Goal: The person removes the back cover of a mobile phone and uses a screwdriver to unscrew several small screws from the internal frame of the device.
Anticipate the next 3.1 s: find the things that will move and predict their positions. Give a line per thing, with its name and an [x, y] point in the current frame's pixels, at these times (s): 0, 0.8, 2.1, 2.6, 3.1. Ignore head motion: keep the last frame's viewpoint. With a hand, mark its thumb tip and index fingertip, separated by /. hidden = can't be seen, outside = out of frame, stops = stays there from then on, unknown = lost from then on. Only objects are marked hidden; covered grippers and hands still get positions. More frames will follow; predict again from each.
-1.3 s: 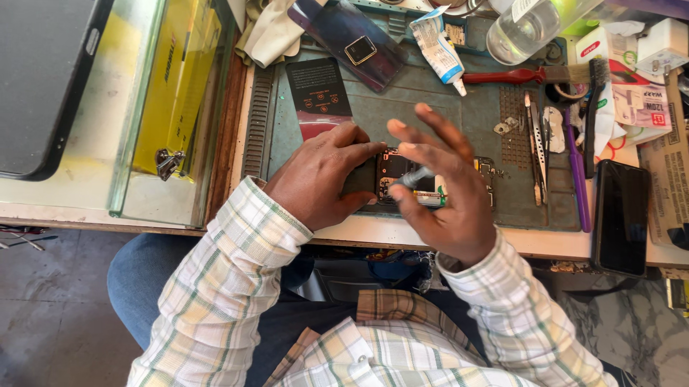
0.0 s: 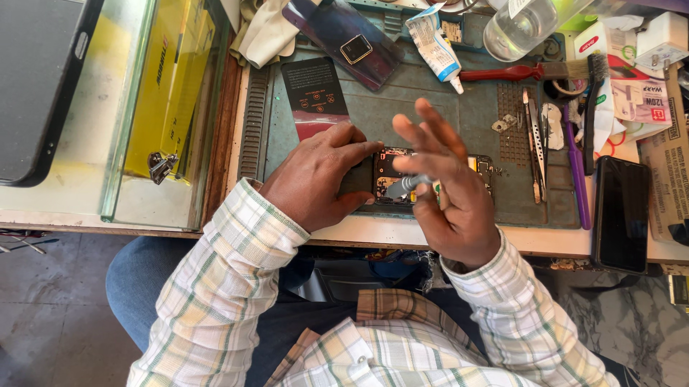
grey precision screwdriver: [409, 184] [430, 173] [580, 158] [433, 162] [412, 168]
right hand: [414, 187]/[396, 158] [424, 187]/[466, 123] [588, 151]/[613, 128] [404, 177]/[444, 118] [382, 180]/[410, 125]

